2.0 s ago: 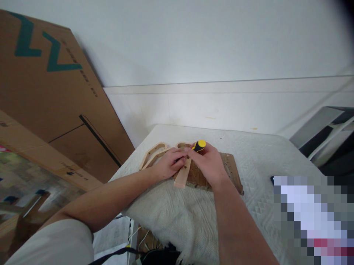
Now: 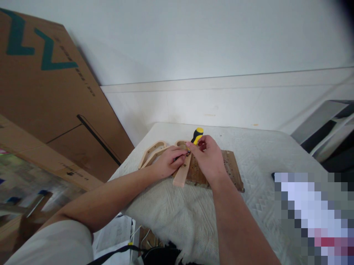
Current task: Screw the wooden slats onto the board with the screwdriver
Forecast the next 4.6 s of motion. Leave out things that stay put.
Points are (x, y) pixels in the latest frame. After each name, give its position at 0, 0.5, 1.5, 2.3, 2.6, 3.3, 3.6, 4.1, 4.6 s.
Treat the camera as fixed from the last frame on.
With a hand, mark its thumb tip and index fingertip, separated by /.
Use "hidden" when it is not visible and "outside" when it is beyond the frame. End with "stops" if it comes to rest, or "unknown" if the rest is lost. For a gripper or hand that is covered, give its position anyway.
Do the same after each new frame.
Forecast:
yellow and black screwdriver: (195, 139) (195, 137) (195, 140) (220, 137) (225, 140) (199, 140) (187, 144) (190, 142) (213, 144)
curved wooden slat: (154, 155) (154, 155) (154, 155) (154, 155) (154, 155) (154, 155) (154, 155) (163, 150) (151, 154)
left hand: (186, 157)/(188, 158) (186, 157)/(189, 158) (186, 157)/(189, 157) (187, 158)/(191, 154) (187, 158)/(190, 153) (161, 138)/(167, 138) (165, 142)/(168, 144) (159, 155)/(167, 148) (158, 155)/(161, 154)
right hand: (187, 142)/(194, 142) (190, 141)/(191, 140) (189, 142)/(189, 147) (222, 130)/(220, 143) (229, 133)/(225, 143) (195, 137)/(196, 148) (182, 144)/(184, 151) (185, 142)/(186, 147) (214, 135)/(211, 141)

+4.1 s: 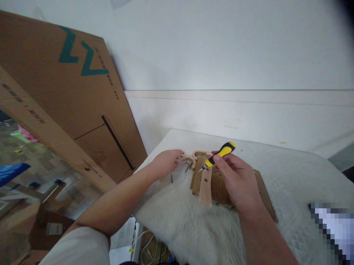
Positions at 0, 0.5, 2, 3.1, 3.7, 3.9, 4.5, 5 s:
yellow and black screwdriver: (217, 156) (244, 161) (235, 155) (230, 158) stops
curved wooden slat: (183, 158) (176, 162) (227, 179) (224, 183) stops
left hand: (176, 163)/(185, 157) (178, 164)/(180, 163) (193, 165)/(191, 169) (183, 160)/(179, 165) (187, 166)/(184, 168) (189, 164)/(189, 165) (192, 170)/(195, 170) (191, 167)/(193, 168)
right hand: (213, 156)/(211, 160) (246, 152)/(242, 157) (225, 163)/(226, 160) (224, 164)/(224, 164) stops

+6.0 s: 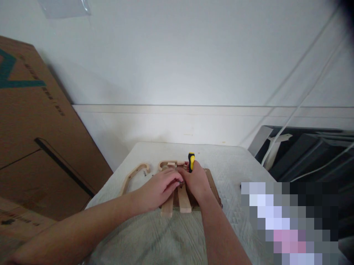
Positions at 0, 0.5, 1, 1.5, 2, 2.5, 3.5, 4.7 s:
yellow and black screwdriver: (191, 162) (190, 162) (196, 161) (184, 166) (192, 165) (190, 169) (190, 168) (187, 171)
small metal screw: (181, 183) (169, 172) (171, 173) (173, 172) (175, 171) (178, 178) (180, 187) (178, 178)
left hand: (179, 181)/(182, 184) (164, 173)/(170, 171) (167, 174)/(173, 173) (174, 175)/(178, 173) (173, 177)/(178, 177) (175, 180)/(179, 180) (175, 188)/(180, 188) (172, 179)/(178, 178)
right hand: (181, 167)/(185, 167) (184, 170)/(186, 169) (187, 167)/(188, 166) (174, 175)/(174, 169) (179, 170)/(182, 172) (181, 175)/(182, 176) (185, 172)/(187, 176) (183, 176)/(183, 181)

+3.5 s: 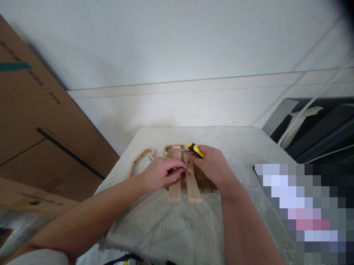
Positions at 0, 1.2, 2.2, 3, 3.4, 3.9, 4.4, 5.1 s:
yellow and black screwdriver: (196, 151) (193, 154) hidden hidden (208, 141) (205, 141) (204, 141) (200, 142)
small metal screw: (186, 170) (184, 161) (190, 159) stops
left hand: (182, 171)/(187, 171) (177, 163)/(185, 161) (188, 162)/(189, 162) (190, 162)/(189, 166) (189, 162)/(188, 168) (189, 162)/(189, 167) stops

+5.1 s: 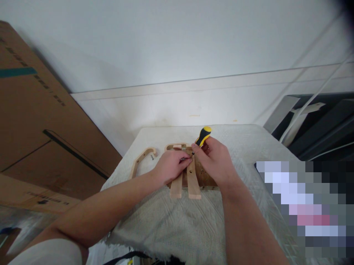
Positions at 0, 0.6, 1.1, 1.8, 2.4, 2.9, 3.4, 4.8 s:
right hand: (193, 145)/(200, 151) (192, 143)/(194, 142) (198, 141)/(195, 137) (199, 141)/(197, 137) (191, 144)/(199, 138) (190, 145)/(198, 143) (194, 144)/(193, 139) (196, 142)/(195, 140)

